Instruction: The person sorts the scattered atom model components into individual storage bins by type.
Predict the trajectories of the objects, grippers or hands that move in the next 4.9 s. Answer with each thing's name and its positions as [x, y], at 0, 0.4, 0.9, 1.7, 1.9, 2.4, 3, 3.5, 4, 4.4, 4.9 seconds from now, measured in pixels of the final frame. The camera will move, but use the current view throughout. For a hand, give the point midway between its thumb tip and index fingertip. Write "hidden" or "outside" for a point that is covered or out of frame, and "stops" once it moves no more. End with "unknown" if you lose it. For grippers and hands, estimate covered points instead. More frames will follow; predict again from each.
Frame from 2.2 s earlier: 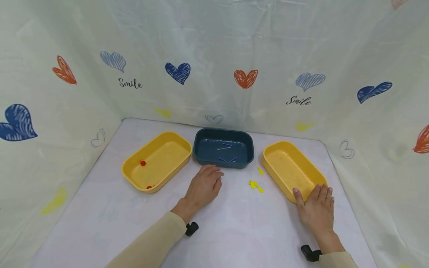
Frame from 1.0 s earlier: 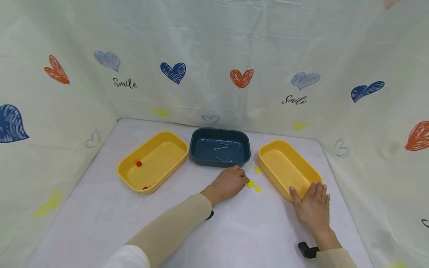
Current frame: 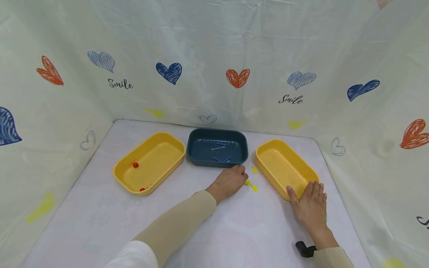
small yellow teardrop model piece: [249, 180] [250, 175] [251, 169] hidden hidden hidden hidden [272, 169] stops
left hand: [242, 181] [246, 174] [248, 170] [252, 158] [255, 155] [267, 156] [272, 161] [260, 161] [248, 180] [243, 185] [243, 184]

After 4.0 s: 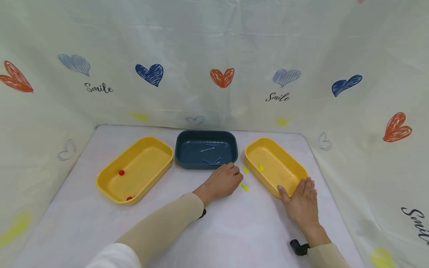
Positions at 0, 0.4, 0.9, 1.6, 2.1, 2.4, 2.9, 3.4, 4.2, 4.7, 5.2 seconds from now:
small yellow teardrop model piece: [237, 184] [237, 184] [240, 186] [247, 174] [249, 167] [254, 163] [262, 158] [264, 158] [261, 165] stops
left hand: [239, 181] [234, 185] [234, 185] [241, 173] [245, 165] [248, 161] [254, 157] [257, 158] [257, 159] [255, 170] [246, 184]

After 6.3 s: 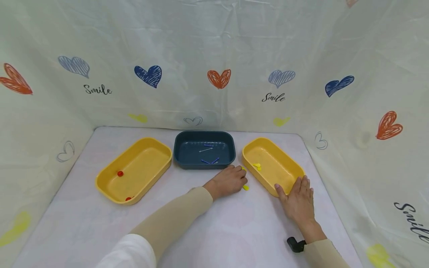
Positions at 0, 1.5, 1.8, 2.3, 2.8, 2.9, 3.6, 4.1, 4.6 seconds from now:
small yellow teardrop model piece: [246, 188] [264, 161] [264, 163] [267, 166] [260, 170] hidden hidden hidden hidden
left hand: [241, 183] [257, 159] [258, 160] [261, 162] [258, 162] [254, 161] [244, 167] [245, 173] [247, 175]

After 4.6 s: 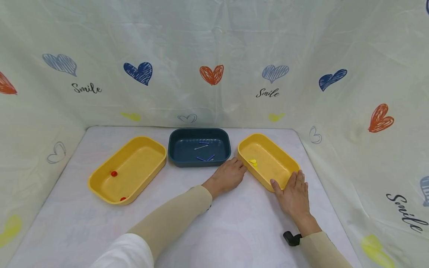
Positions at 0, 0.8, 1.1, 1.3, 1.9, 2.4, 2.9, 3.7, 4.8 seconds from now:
left hand: [243, 172] [239, 169] [238, 173] [238, 173] [235, 173] [242, 169] [245, 155] [250, 145] unknown

